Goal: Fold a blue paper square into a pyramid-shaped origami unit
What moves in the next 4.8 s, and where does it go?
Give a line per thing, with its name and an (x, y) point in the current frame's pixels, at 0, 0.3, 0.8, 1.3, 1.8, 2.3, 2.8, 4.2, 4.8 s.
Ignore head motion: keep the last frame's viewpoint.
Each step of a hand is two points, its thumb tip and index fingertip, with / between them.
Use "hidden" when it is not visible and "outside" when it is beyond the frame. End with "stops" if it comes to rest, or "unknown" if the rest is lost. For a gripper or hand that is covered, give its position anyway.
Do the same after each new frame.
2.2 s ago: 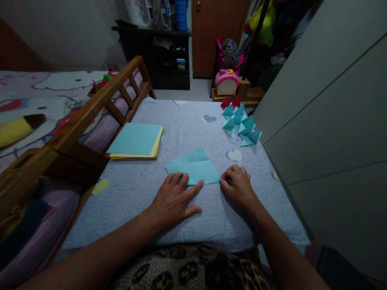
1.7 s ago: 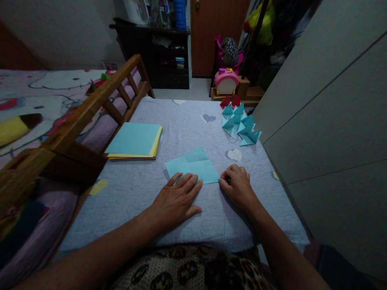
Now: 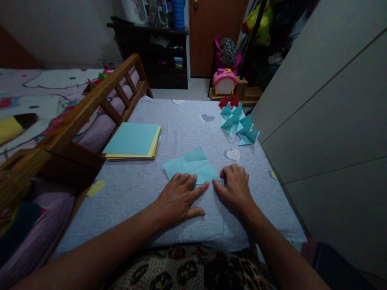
left hand: (204, 214)/(209, 184) (204, 214)/(208, 184) (204, 214)/(208, 185) (202, 213)/(205, 185) (194, 215)/(198, 185) (187, 213)/(194, 183) (185, 223)/(191, 195) (175, 206)/(177, 191) (173, 203)/(175, 192)
right hand: (215, 179)/(221, 178) (217, 179)/(221, 179) (224, 179)/(222, 179) (211, 184)/(202, 185) (209, 189)/(201, 188) (205, 190)/(200, 189) (199, 197)/(194, 185) (187, 205)/(183, 186) (203, 205)/(201, 186)

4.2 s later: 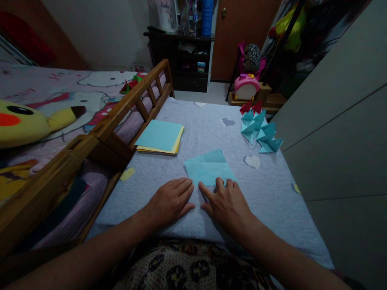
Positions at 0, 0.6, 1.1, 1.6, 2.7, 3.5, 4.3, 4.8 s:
light blue creased paper square: (211, 169) (210, 169) (210, 170) (213, 167) (221, 166) (215, 163) stops
left hand: (193, 203)/(195, 189) (191, 199)/(194, 189) (189, 197)/(194, 189) (197, 191)/(202, 181) (201, 170)/(207, 174) (199, 172)/(210, 172) (205, 176)/(213, 180) (205, 172)/(208, 177)
right hand: (203, 204)/(201, 184) (219, 207)/(218, 187) (237, 205)/(235, 189) (226, 192)/(226, 178) (240, 172)/(232, 161) (231, 171)/(225, 168) (230, 170)/(224, 169) (233, 172)/(226, 165)

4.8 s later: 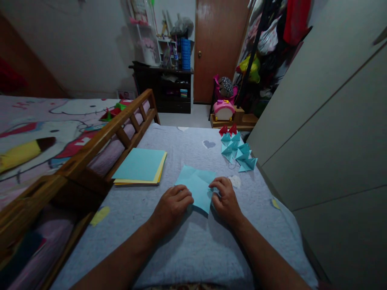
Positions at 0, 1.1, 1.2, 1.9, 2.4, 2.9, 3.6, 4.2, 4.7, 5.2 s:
left hand: (189, 200)/(192, 206) (185, 198)/(187, 203) (184, 198)/(186, 203) (183, 202)/(191, 199) (186, 198)/(189, 203) (187, 199)/(189, 203) (191, 205)/(189, 211) (193, 207)/(198, 208) (189, 206)/(192, 210) (184, 206)/(192, 200)
right hand: (217, 195)/(209, 189) (209, 200)/(203, 199) (210, 202)/(202, 199) (211, 200)/(215, 179) (212, 198)/(216, 176) (210, 208)/(207, 184) (217, 204)/(208, 199) (211, 201)/(208, 194) (218, 193)/(215, 181) (216, 194)/(211, 194)

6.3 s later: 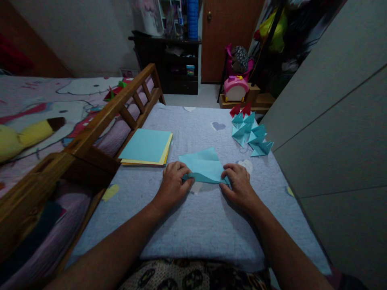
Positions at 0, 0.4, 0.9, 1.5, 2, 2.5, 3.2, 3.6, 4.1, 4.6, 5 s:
left hand: (192, 178)/(191, 178) (183, 181)/(193, 180) (182, 182)/(193, 180) (191, 183)/(199, 180) (190, 184)/(195, 187) (183, 187)/(198, 182) (189, 179)/(193, 184) (184, 180)/(186, 180) (188, 184)/(189, 181) (186, 178)/(185, 180) (188, 179)/(190, 176)
right hand: (223, 183)/(221, 179) (228, 183)/(222, 168) (227, 182)/(222, 167) (220, 185)/(215, 174) (217, 186)/(211, 187) (208, 189)/(209, 194) (216, 191)/(212, 191) (213, 191)/(211, 193) (215, 181)/(216, 182) (217, 178)/(217, 173) (217, 177)/(217, 168)

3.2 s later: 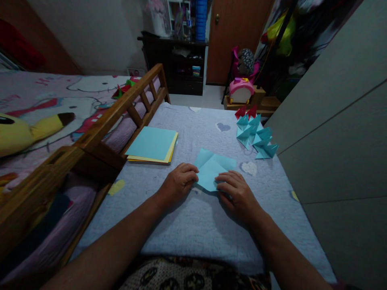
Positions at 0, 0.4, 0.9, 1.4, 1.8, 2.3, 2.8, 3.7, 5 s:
left hand: (194, 178)/(198, 183) (188, 179)/(191, 179) (192, 183)/(193, 181) (190, 178)/(189, 179) (192, 178)/(195, 175) (209, 210)/(211, 188) (210, 211)/(212, 188) (208, 210)/(210, 186) (207, 210)/(208, 185)
right hand: (220, 191)/(216, 192) (217, 191)/(215, 193) (219, 182)/(220, 183) (221, 179)/(221, 173) (222, 178)/(221, 168) (220, 179)/(222, 168) (225, 179)/(226, 171) (226, 180)/(224, 176) (225, 179)/(222, 182)

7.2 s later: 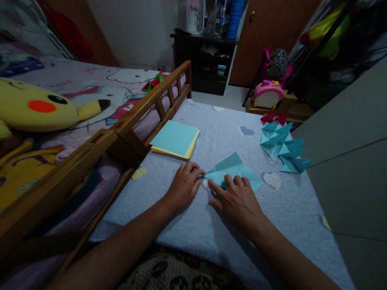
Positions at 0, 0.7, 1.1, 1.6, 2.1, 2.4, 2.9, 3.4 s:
right hand: (212, 200)/(209, 181) (207, 196)/(206, 183) (205, 196)/(205, 182) (207, 195)/(207, 184) (209, 194)/(209, 186) (209, 193)/(206, 183) (207, 193)/(204, 182) (215, 188)/(212, 186)

